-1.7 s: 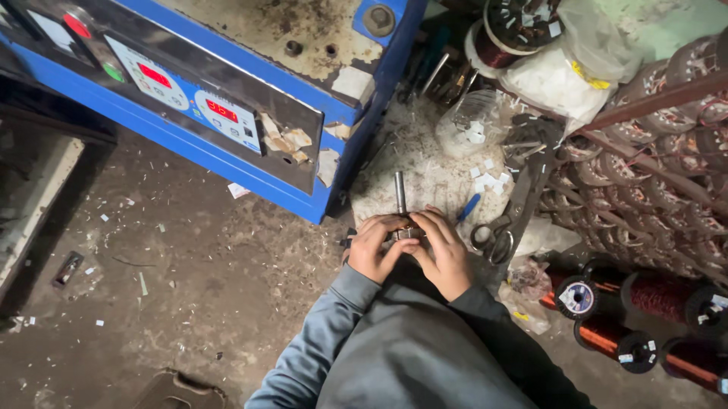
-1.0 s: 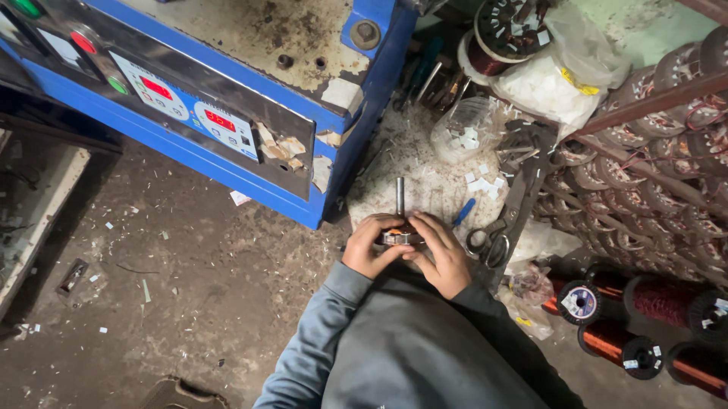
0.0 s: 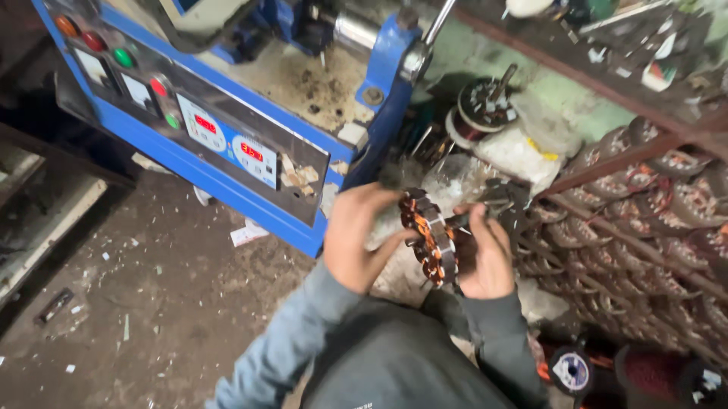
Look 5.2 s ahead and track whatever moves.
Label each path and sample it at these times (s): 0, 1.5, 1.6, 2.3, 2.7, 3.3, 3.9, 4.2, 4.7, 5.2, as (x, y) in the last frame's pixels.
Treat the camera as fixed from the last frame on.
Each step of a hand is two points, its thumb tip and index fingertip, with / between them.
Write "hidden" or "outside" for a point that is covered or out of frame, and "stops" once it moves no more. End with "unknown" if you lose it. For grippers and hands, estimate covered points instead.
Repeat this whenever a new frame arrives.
copper-wound stator with steel shaft: (433, 237) (381, 284) (371, 280) (340, 262) (341, 261) (354, 269) (358, 272) (365, 274) (375, 276) (394, 319)
left hand: (404, 240)/(387, 206) (355, 287)/(376, 309) (345, 282)/(365, 306) (317, 266)/(333, 293) (320, 266)/(333, 297) (336, 279)/(352, 299) (348, 280)/(358, 293) (360, 285)/(362, 293) (361, 290)/(358, 310) (367, 339)/(363, 338)
right hand: (482, 206)/(460, 211) (400, 215)/(390, 238) (390, 211)/(381, 231) (357, 198)/(351, 216) (356, 199)/(350, 218) (375, 195)/(359, 209) (390, 204)/(363, 217) (397, 205)/(374, 219) (391, 219)/(366, 198) (388, 274)/(364, 251)

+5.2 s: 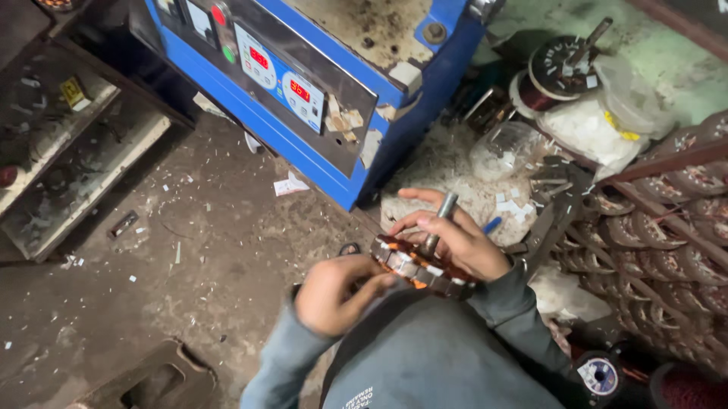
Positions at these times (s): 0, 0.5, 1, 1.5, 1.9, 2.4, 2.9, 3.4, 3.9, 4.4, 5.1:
copper-wound stator with steel shaft: (423, 267) (450, 283) (427, 271) (415, 238) (413, 235) (416, 238) (418, 240) (420, 242) (423, 241) (435, 258) (448, 266)
blue-handled screwdriver: (487, 231) (487, 231) (487, 231) (489, 222) (475, 205) (505, 285) (488, 279) (485, 285) (473, 275) (567, 237) (517, 235)
small white insulation paper piece: hidden hidden hidden hidden hidden hidden hidden hidden hidden (459, 244) (475, 257)
left hand: (392, 279)/(388, 279) (443, 299)/(454, 267) (422, 276)/(420, 244) (415, 249)/(400, 232) (412, 230)/(409, 213) (416, 233)/(411, 221) (420, 237)/(416, 222) (421, 239)/(421, 223) (423, 238)/(422, 223) (426, 269)/(437, 239) (436, 281)/(450, 247)
right hand: (425, 220)/(404, 194) (444, 239)/(424, 222) (429, 230)/(407, 227) (472, 213)/(497, 220) (469, 210)/(470, 215) (475, 255)/(517, 266) (464, 239)/(500, 268) (469, 240)/(505, 274) (458, 237)/(494, 261) (524, 239)/(522, 222) (483, 263)/(476, 240)

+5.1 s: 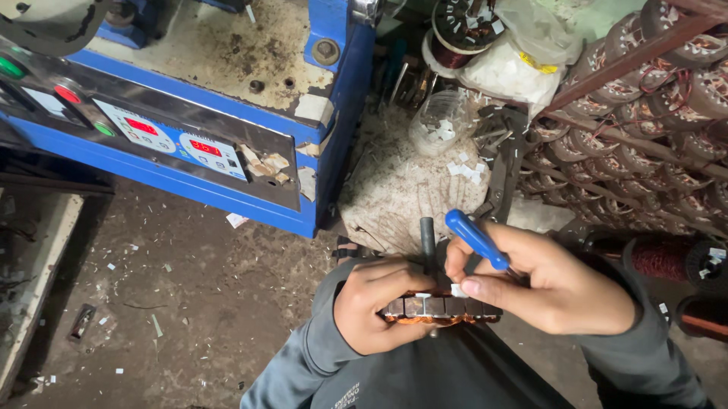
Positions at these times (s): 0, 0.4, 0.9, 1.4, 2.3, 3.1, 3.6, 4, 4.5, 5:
copper-wound stator with steel shaft: (437, 308) (438, 301) (442, 307) (443, 307) (448, 327) (387, 292) (378, 281) (384, 286) (395, 299) (395, 305)
blue-handled screwdriver: (491, 254) (480, 235) (479, 233) (511, 205) (521, 147) (437, 176) (437, 180) stops
small white insulation paper piece: (460, 290) (456, 280) (459, 289) (463, 291) (496, 190) hidden hidden hidden hidden hidden
small white insulation paper piece: hidden hidden hidden hidden hidden hidden hidden (432, 209) (425, 302) (424, 314)
left hand: (431, 326)/(433, 289) (427, 318)/(431, 284) (433, 322)/(437, 287) (436, 322)/(440, 289) (437, 331)/(443, 305) (387, 308)/(368, 280) (382, 300)/(362, 266) (388, 305)/(363, 262) (403, 323)/(383, 277) (407, 333)/(392, 288)
right hand: (469, 293)/(454, 271) (463, 281)/(449, 253) (466, 284)/(450, 255) (486, 238)/(478, 222) (496, 189)/(505, 169) (433, 183)/(441, 172) (405, 175)/(408, 163) (446, 220)/(446, 206) (449, 308)/(436, 301) (439, 320)/(436, 316)

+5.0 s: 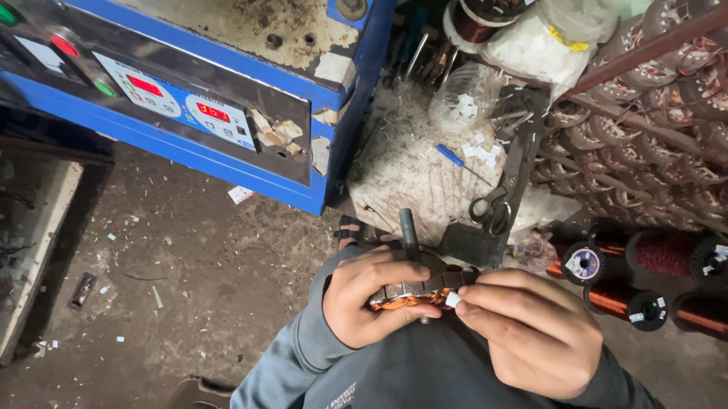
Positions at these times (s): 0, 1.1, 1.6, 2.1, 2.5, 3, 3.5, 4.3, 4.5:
copper-wound stator with steel shaft: (421, 289) (424, 290) (425, 291) (424, 284) (428, 283) (433, 278) (441, 271) (448, 273) (454, 280)
small white insulation paper piece: (453, 300) (454, 294) (451, 294) (451, 285) (455, 284) (459, 278) (464, 271) (473, 282) (475, 284)
left hand: (431, 318)/(420, 270) (440, 315)/(429, 291) (439, 314)/(435, 287) (440, 307)/(430, 286) (442, 308)/(434, 280) (447, 300)/(441, 271) (452, 294)/(447, 263) (460, 294)/(463, 260) (467, 311)/(458, 266)
right hand: (467, 307)/(468, 302) (469, 297)/(472, 290) (470, 295)/(468, 289) (470, 287)/(466, 278) (481, 288)/(464, 276) (484, 286)/(467, 276) (473, 286)/(474, 277) (488, 300)/(486, 289) (490, 291)/(488, 252)

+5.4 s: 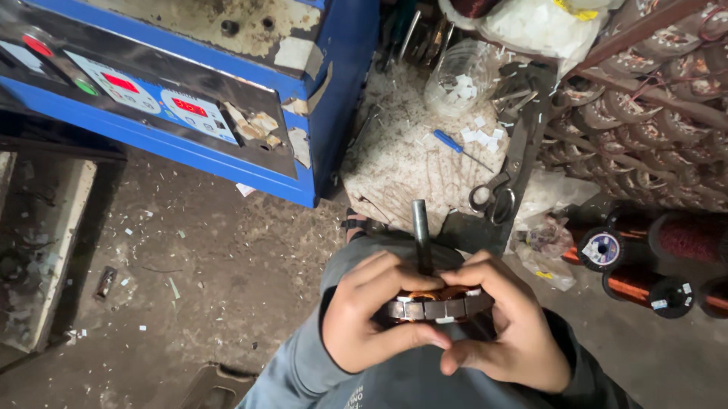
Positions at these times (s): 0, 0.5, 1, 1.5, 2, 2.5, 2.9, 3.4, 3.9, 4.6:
copper-wound stator with steel shaft: (433, 306) (427, 304) (434, 301) (433, 285) (437, 338) (440, 351) (444, 347) (418, 275) (407, 267) (416, 269)
small white insulation paper piece: (445, 319) (439, 315) (441, 304) (443, 292) hidden hidden hidden hidden hidden hidden
left hand: (441, 343)/(432, 284) (430, 339)/(424, 284) (437, 321)/(426, 284) (441, 309)/(428, 269) (458, 397)/(436, 345) (448, 405)/(449, 386) (465, 393)/(442, 340) (412, 246)/(406, 227) (393, 233)/(389, 207) (407, 248)/(408, 229)
right hand: (446, 360)/(447, 283) (440, 321)/(443, 277) (441, 320)/(445, 281) (443, 315)/(441, 271) outside/(457, 325) (443, 408)/(468, 352) (457, 400)/(466, 315) (425, 248)/(416, 218) (411, 244)/(406, 220) (422, 254)/(414, 225)

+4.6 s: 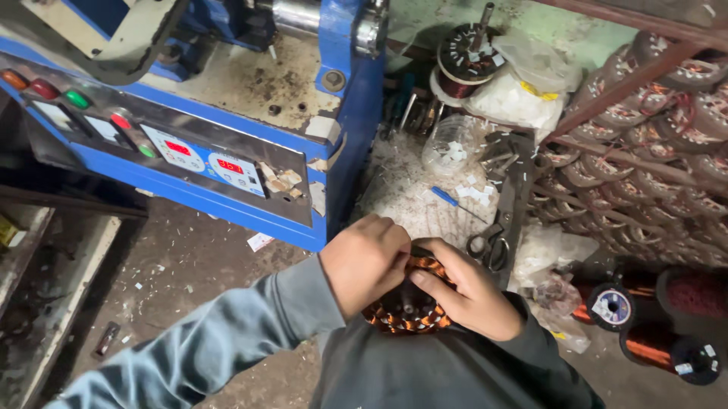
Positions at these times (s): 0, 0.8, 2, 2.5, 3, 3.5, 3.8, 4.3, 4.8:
copper-wound stator with steel shaft: (408, 291) (396, 295) (476, 289) (367, 280) (351, 294) (351, 293) (349, 295) (353, 293) (354, 288)
blue-handled screwdriver: (454, 202) (451, 205) hidden (398, 205) (395, 214) (403, 254) (401, 243) (403, 279) (410, 252)
left hand: (400, 271)/(400, 254) (396, 289)/(395, 267) (482, 296)/(492, 278) (360, 286)/(354, 271) (359, 296)/(330, 260) (360, 297)/(342, 267) (360, 301)/(343, 269) (363, 304)/(350, 271) (365, 300)/(351, 266)
right hand: (414, 278)/(406, 254) (446, 211)/(455, 199) (405, 182)/(415, 176) (341, 219)/(351, 200) (373, 222)/(385, 196) (383, 261)/(391, 240) (388, 252)/(393, 224) (404, 279)/(382, 259) (382, 253)/(399, 249)

